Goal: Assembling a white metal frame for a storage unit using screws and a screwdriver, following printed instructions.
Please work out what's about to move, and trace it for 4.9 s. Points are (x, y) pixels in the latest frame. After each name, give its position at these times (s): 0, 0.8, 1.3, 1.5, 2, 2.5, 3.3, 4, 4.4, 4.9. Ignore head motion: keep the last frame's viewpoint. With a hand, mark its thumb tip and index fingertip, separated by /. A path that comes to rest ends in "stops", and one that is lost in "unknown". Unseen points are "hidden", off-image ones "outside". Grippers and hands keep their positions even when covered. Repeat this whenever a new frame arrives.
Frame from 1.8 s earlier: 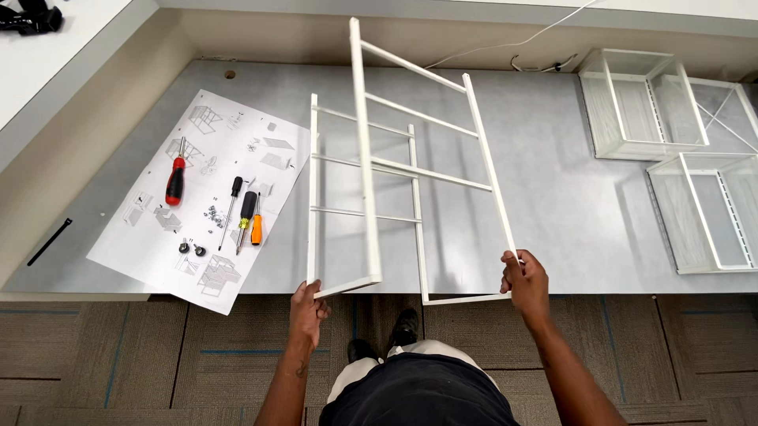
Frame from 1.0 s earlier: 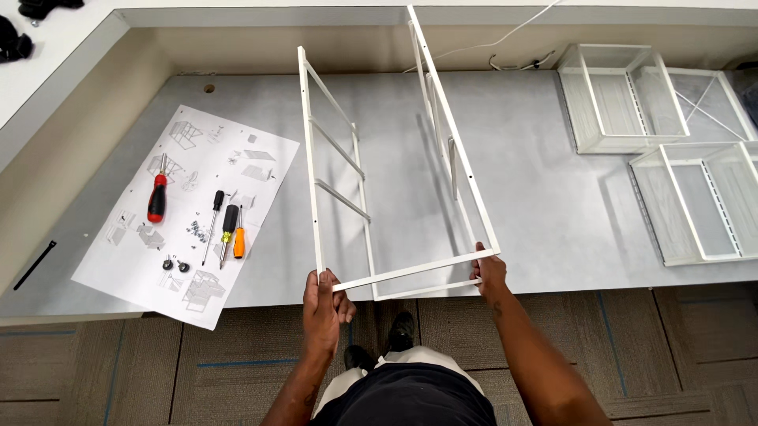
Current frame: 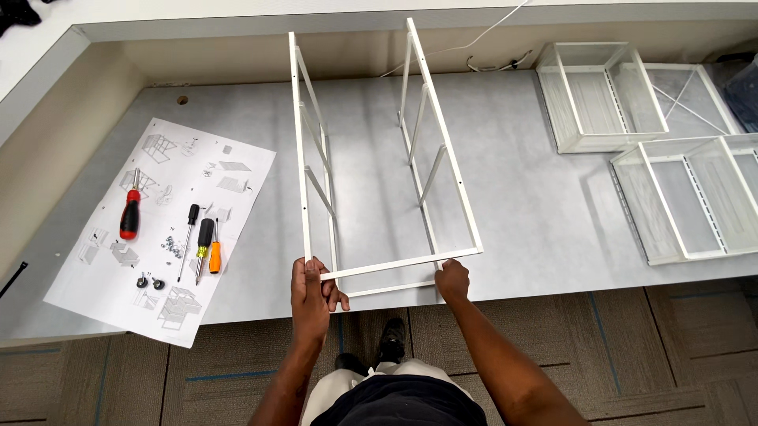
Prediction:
orange-handled screwdriver: (216, 251) (216, 251) (216, 251) (216, 251) (216, 251) (216, 251) (219, 248) (233, 295) (261, 304) (288, 311)
small metal screw: hidden hidden hidden hidden hidden hidden hidden (204, 269) (231, 268) (259, 273)
left hand: (308, 264)/(324, 267) (269, 273)/(301, 268) (233, 297)/(237, 301) (209, 297)/(210, 298) (178, 268)/(172, 260) (187, 259)/(183, 251) (178, 276)/(180, 272) (198, 267)/(205, 262) (225, 267)/(232, 263) (253, 272)/(260, 268)
right hand: (440, 272)/(442, 268) (436, 292)/(433, 292) (361, 330)/(359, 333) (342, 336)/(341, 338) (300, 343)/(299, 345) (219, 283)/(216, 271) (216, 266)/(229, 255) (246, 305)/(241, 306) (271, 319)/(265, 310) (296, 333)/(293, 317)

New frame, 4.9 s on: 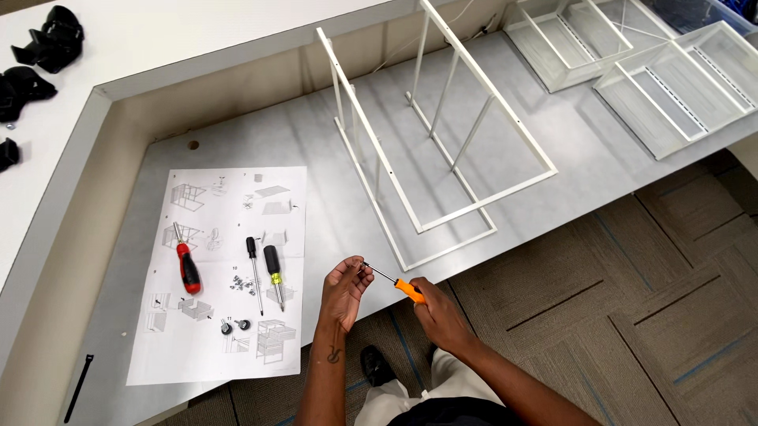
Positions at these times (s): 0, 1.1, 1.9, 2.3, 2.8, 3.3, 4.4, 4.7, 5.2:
orange-handled screwdriver: (405, 288) (416, 291) (444, 306) (448, 297) (451, 307) (440, 267) (437, 254) (438, 259) (371, 273)
small metal screw: (364, 264) (371, 266) (424, 261) hidden hidden hidden hidden hidden hidden
left hand: (359, 264)/(361, 261) (369, 261)/(373, 263) (423, 260)/(428, 259) (429, 247)/(432, 250) (355, 278)/(362, 278) (395, 267)/(394, 265) (380, 210)/(388, 209) (388, 217)/(395, 213) (355, 292)/(355, 289)
right hand: (420, 304)/(410, 292) (429, 308)/(422, 289) (449, 315)/(433, 311) (451, 302)/(435, 301) (452, 310)/(441, 310) (439, 275)/(435, 272) (433, 256)/(431, 258) (434, 256)/(429, 259) (369, 277)/(369, 268)

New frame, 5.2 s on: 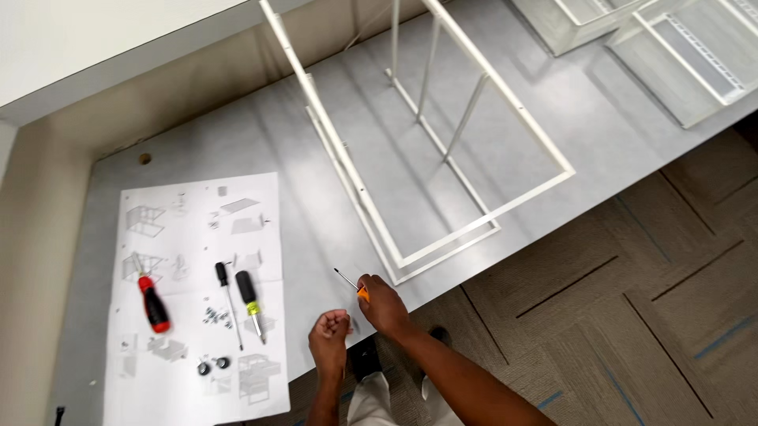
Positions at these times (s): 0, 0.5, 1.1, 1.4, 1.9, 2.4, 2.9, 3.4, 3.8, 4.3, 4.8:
white metal ladder-like side frame: (329, 124) (329, 124) (329, 124) (329, 124) (321, 111) stops
small metal screw: hidden hidden (405, 325) (416, 306) (409, 256) stops
left hand: (345, 317)/(345, 312) (347, 331)/(349, 327) (404, 323)/(404, 318) (398, 296)/(404, 278) (405, 269)/(422, 254) stops
right hand: (359, 298)/(359, 288) (353, 294)/(351, 286) (403, 334)/(405, 321) (415, 303)/(412, 302) (410, 261)/(414, 255) (410, 259)/(413, 253) (412, 259)/(416, 254) (411, 259)/(415, 258) (408, 258)/(412, 257) (410, 257)/(414, 255) (417, 259)/(414, 257)

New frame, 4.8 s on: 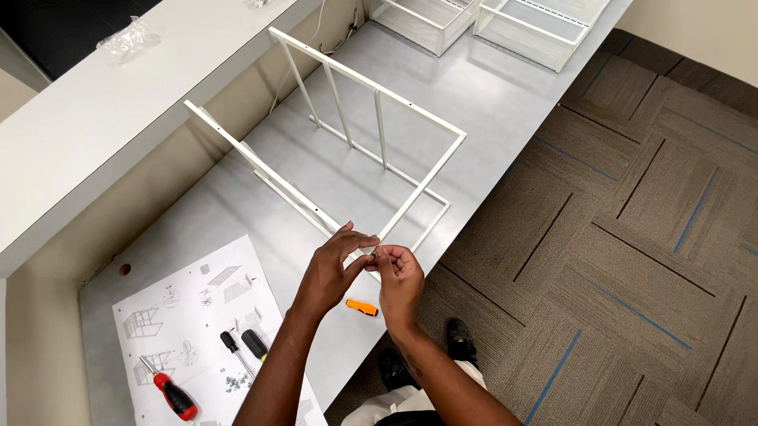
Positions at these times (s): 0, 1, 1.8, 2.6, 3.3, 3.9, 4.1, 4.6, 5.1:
left hand: (368, 259)/(375, 244) (370, 258)/(374, 244) (373, 260)/(377, 240) (373, 252)/(369, 244) (375, 253)/(380, 235) (325, 281)/(322, 268) (355, 264)/(340, 242) (357, 286)/(353, 267) (362, 298)/(361, 296)
right hand: (380, 249)/(378, 250) (385, 246)/(378, 266) (385, 250)/(378, 263) (383, 248)/(377, 259) (382, 248)/(374, 265) (388, 251)/(382, 260) (386, 251)/(395, 241) (392, 252)/(392, 233) (406, 321)/(401, 322)

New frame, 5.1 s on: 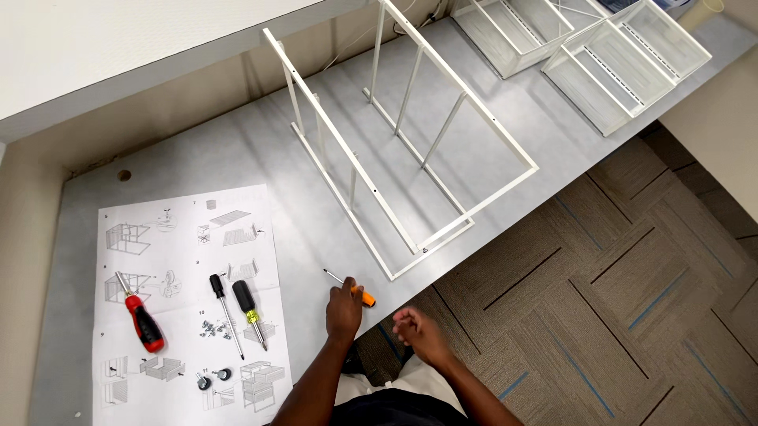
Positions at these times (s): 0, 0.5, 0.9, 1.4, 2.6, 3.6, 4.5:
orange-handled screwdriver: (359, 292) (388, 300) (459, 315) (477, 309) (483, 312) (477, 319) (459, 335)
left hand: (359, 286)/(357, 283) (383, 294)/(364, 286) (421, 288)/(400, 279) (423, 259)/(420, 240) (418, 258)/(418, 240) (413, 259)/(416, 241) (395, 292)/(378, 258)
right hand: (400, 323)/(394, 322) (398, 334)/(402, 311) (443, 327)/(439, 314) (457, 317)/(448, 305) (455, 314)/(447, 302) (450, 301)/(438, 318) (447, 309)/(434, 327)

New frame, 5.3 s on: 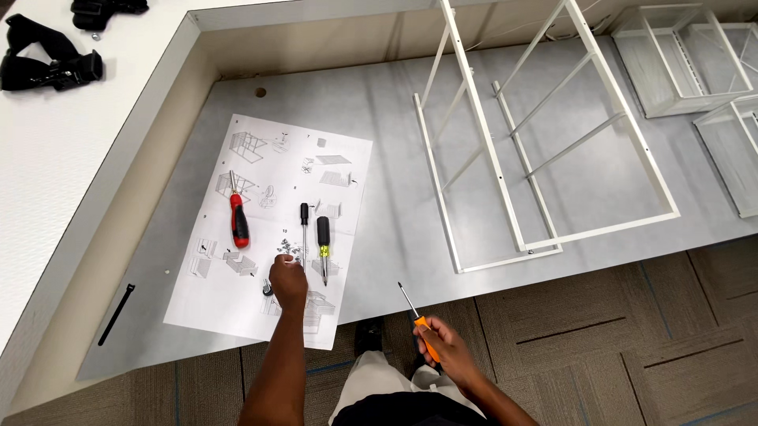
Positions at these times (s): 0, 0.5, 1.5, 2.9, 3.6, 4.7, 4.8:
white metal ladder-like side frame: (448, 112) (448, 112) (448, 112) (412, 108) (419, 117) stops
white metal ladder-like side frame: (550, 96) (550, 96) (550, 96) (553, 115) (555, 107) (549, 98) (551, 98)
orange-handled screwdriver: (424, 328) (429, 319) (546, 340) (575, 302) (564, 288) (547, 289) (547, 289)
small metal screw: hidden hidden (519, 291) (554, 272) (554, 262) (542, 255) (541, 255)
left hand: (294, 265)/(292, 258) (293, 260)/(285, 253) (518, 290)/(517, 284) (557, 264)/(543, 244) (553, 255)/(549, 250) (541, 253)/(555, 240) (544, 251)/(559, 241)
right hand: (421, 327)/(414, 338) (426, 318)/(419, 327) (548, 342)/(533, 333) (577, 302)/(568, 301) (563, 285)/(554, 285) (557, 286)/(541, 290) (555, 283)/(538, 290)

